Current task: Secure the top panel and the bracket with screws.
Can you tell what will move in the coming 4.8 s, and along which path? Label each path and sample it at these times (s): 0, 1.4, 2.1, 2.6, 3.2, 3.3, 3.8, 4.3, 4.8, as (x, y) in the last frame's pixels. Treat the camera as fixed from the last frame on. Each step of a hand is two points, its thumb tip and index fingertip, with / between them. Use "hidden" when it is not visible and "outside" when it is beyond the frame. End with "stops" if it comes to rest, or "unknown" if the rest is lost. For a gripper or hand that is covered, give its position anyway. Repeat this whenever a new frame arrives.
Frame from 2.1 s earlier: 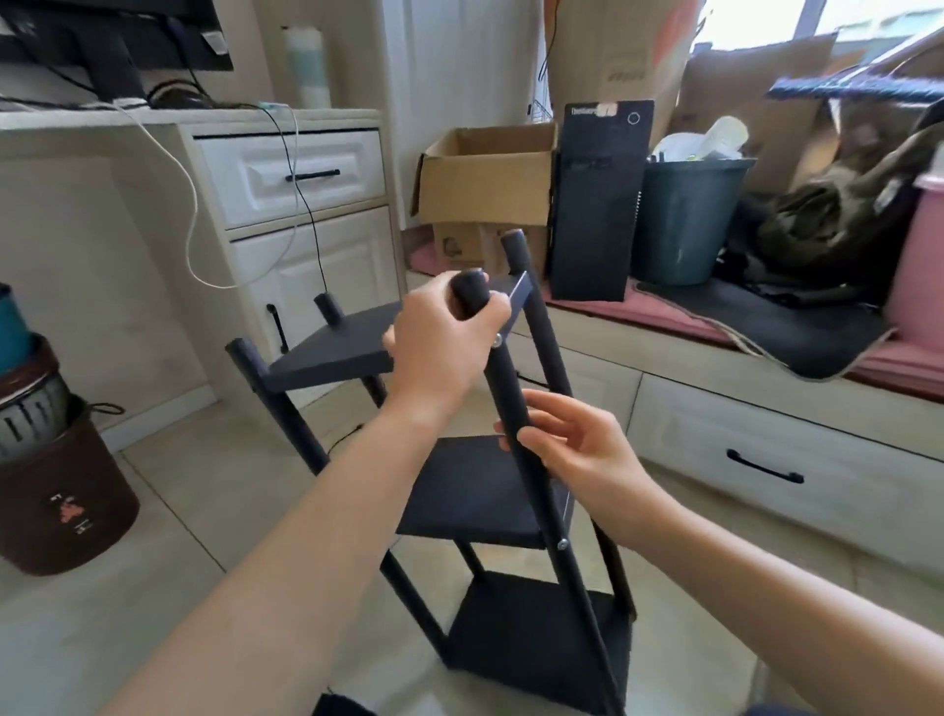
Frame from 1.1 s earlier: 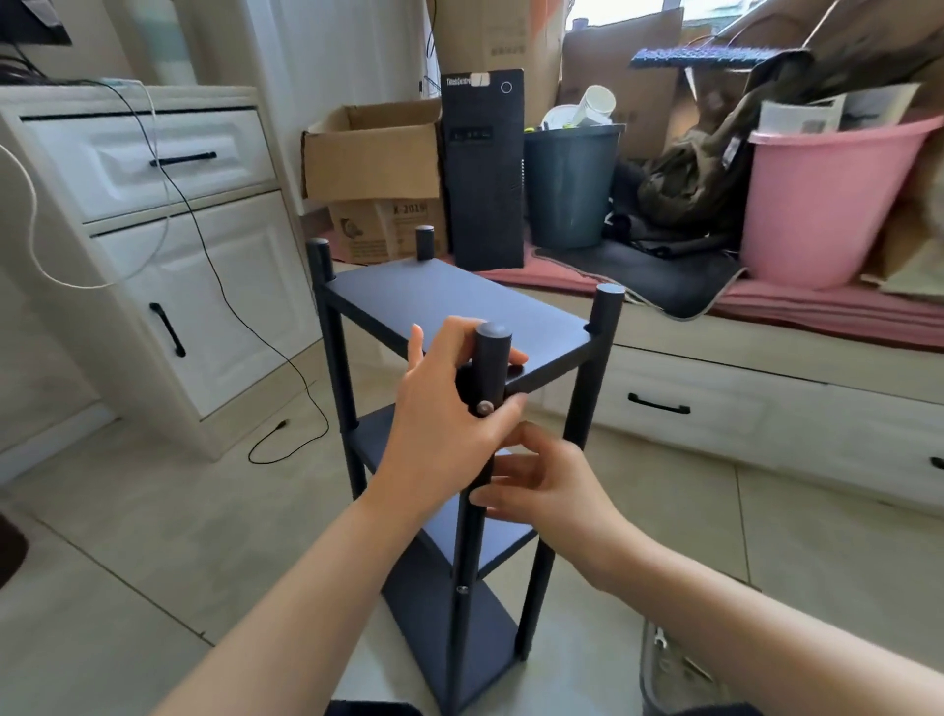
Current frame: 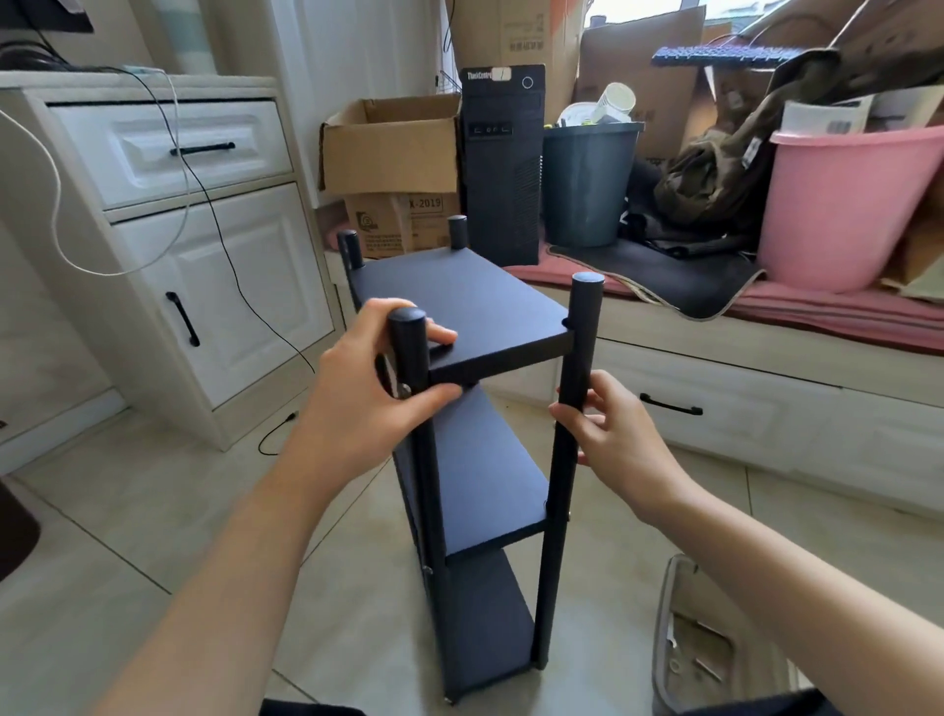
black three-tier shelf rack: (475, 465) (488, 479) (491, 483) (491, 477) (537, 448) (536, 448) (583, 458) (605, 450) (604, 449)
left hand: (458, 389)/(428, 326) (453, 382)/(481, 337) (479, 376)/(501, 338) (485, 370)/(503, 331) (602, 396)/(559, 336) (599, 388)/(558, 335) (642, 382)/(607, 335) (640, 376)/(599, 346) (646, 391)/(571, 338)
right hand: (553, 403)/(557, 396) (501, 482)/(526, 460) (543, 374)/(533, 324) (538, 351)/(534, 307) (613, 336)/(615, 321) (628, 342)/(628, 329) (725, 546)/(719, 554) (702, 654)/(704, 652) (700, 666)/(701, 667)

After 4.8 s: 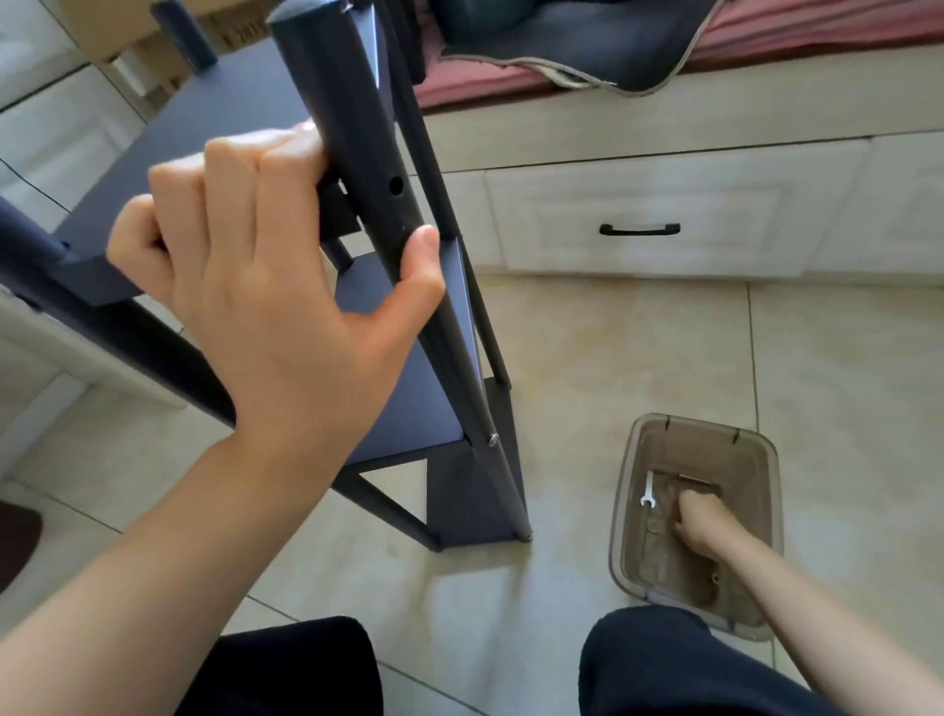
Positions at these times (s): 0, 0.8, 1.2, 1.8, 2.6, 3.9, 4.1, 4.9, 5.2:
black three-tier shelf rack: (398, 347) (326, 384) (271, 410) (250, 388) (237, 381) (150, 401) (157, 401) (166, 400) (195, 392)
silver screw: hidden (618, 432) (461, 278) (293, 181) (325, 203) (312, 200) (311, 199) (325, 197) (305, 194)
left hand: (423, 234)/(300, 172) (383, 220)/(315, 173) (318, 258)/(243, 142) (278, 235)/(336, 243) (243, 210)/(330, 187) (191, 202)/(237, 156) (201, 201)/(245, 161) (201, 202)/(258, 172) (207, 201)/(304, 183)
right hand: (681, 519)/(682, 520) (634, 432)/(640, 425) (508, 286)/(512, 276) (402, 231)/(417, 217) (410, 228)/(420, 228) (384, 223)/(372, 200) (381, 228)/(369, 206) (390, 213)/(378, 200) (375, 216)/(366, 200)

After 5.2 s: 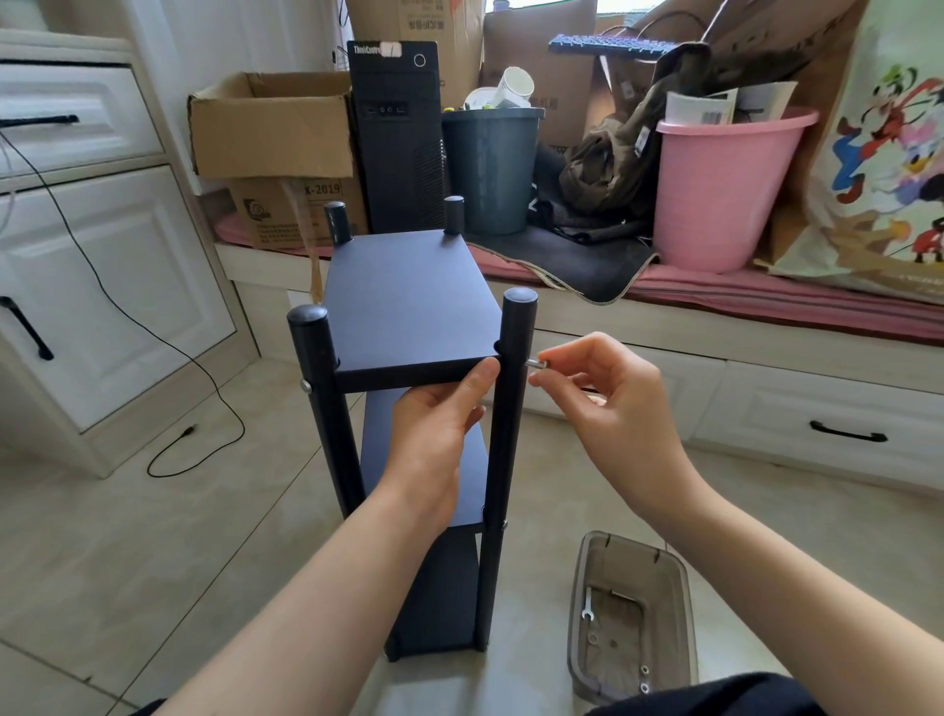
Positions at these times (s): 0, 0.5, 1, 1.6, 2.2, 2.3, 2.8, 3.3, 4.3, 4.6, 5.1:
black three-tier shelf rack: (425, 449) (425, 450) (424, 450) (424, 449) (424, 452) (424, 452) (422, 452) (421, 453) (410, 461) stops
left hand: (501, 361)/(502, 350) (500, 363)/(502, 351) (500, 362)/(500, 352) (498, 361)/(503, 355) (498, 362)/(499, 352) (496, 361)/(497, 350) (495, 359)/(494, 347) (496, 360)/(493, 347) (474, 415)/(481, 397) (450, 380)/(440, 378) (444, 378)/(437, 335)
right hand: (536, 373)/(542, 367) (534, 374)/(543, 377) (535, 374)/(537, 369) (531, 366)/(537, 364) (532, 368)/(533, 360) (532, 368)/(535, 356) (535, 369)/(530, 354) (531, 363)/(527, 364) (499, 374)/(492, 365) (492, 377)/(470, 385) (493, 376)/(471, 386)

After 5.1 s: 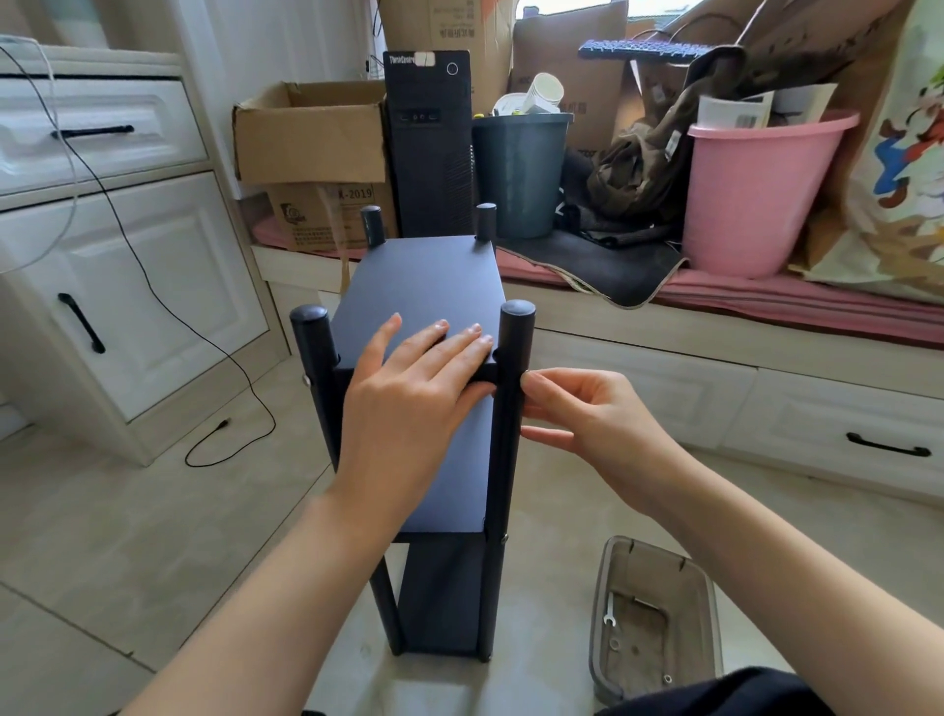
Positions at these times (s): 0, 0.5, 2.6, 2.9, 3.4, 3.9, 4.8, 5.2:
black three-tier shelf rack: (440, 458) (434, 457) (522, 430) (517, 439) (490, 453) (413, 444) (257, 479) (300, 503)
silver screw: hidden hidden (511, 370) (521, 371) hidden hidden (60, 471) (126, 564)
left hand: (477, 376)/(471, 335) (521, 391)/(476, 346) (525, 364)/(474, 349) (535, 361)/(487, 357) (539, 366)/(503, 352) (413, 341)/(397, 332) (81, 490)/(96, 478) (150, 585)/(167, 578)
right hand: (525, 376)/(502, 385) (515, 383)/(496, 386) (655, 642)/(642, 642) (660, 637)/(653, 644) (611, 562)/(605, 544) (512, 495)/(505, 487) (297, 469)/(291, 473) (324, 505)/(317, 509)

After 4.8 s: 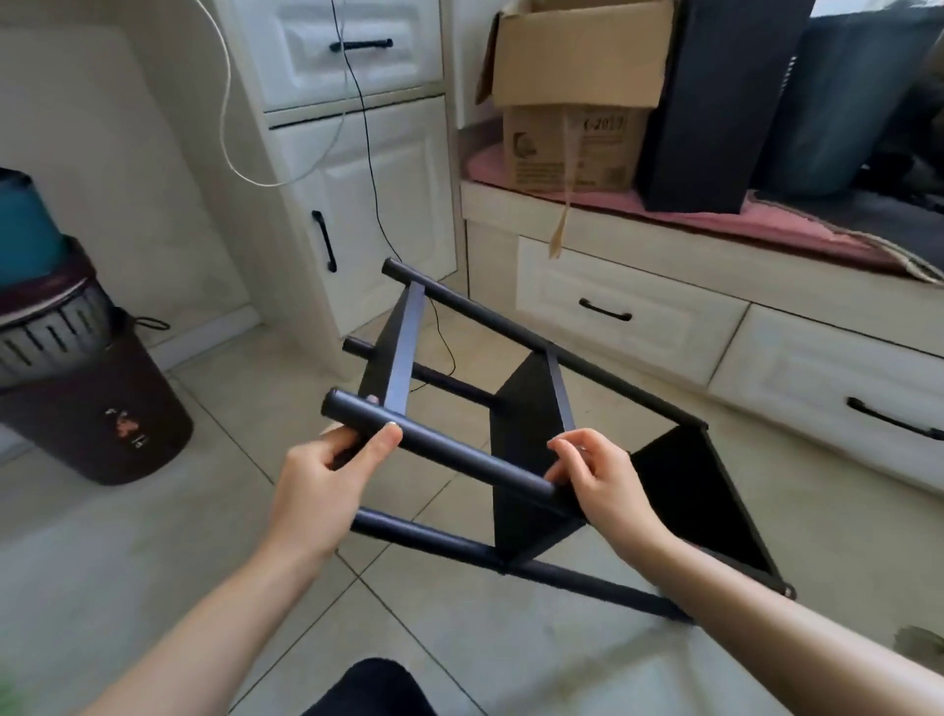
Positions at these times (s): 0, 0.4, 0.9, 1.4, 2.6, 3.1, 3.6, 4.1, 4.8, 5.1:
black three-tier shelf rack: (534, 450) (539, 477) (538, 500) (531, 505) (534, 494) (530, 491) stops
silver screw: (372, 400) (392, 499) (409, 580) (408, 609) (405, 621) stops
left hand: (392, 427)/(396, 414) (405, 525)/(407, 514) (409, 582)/(418, 583) (411, 612)/(405, 595) (412, 625)/(421, 557) (413, 627)/(423, 560) stops
right hand: (557, 444)/(548, 446) (556, 483)/(547, 484) (546, 523)/(541, 526) (536, 537)/(535, 544) (437, 577)/(436, 579) (409, 592)/(411, 591) (408, 598)/(412, 594) (410, 604)/(412, 606) (410, 603)/(414, 604) (410, 607)/(408, 609)

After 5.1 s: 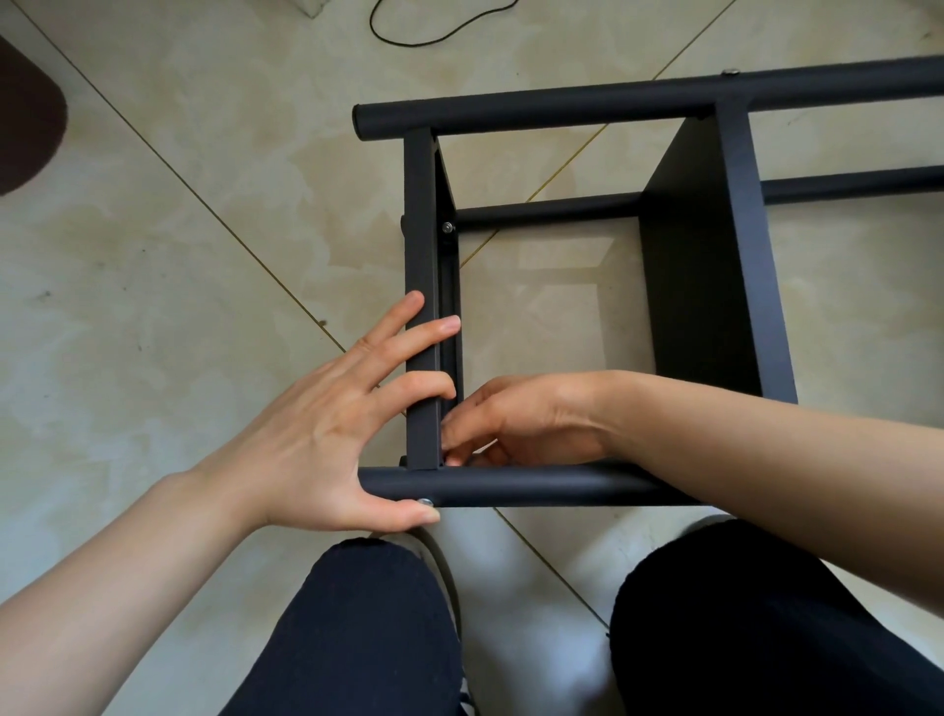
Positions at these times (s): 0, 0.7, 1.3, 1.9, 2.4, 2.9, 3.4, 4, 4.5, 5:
right hand: (434, 454)/(430, 464) (437, 457)/(444, 465) (435, 454)/(445, 465) (436, 450)/(432, 461) (440, 454)/(446, 463) (434, 458)/(450, 466) (431, 455)/(448, 464) stops

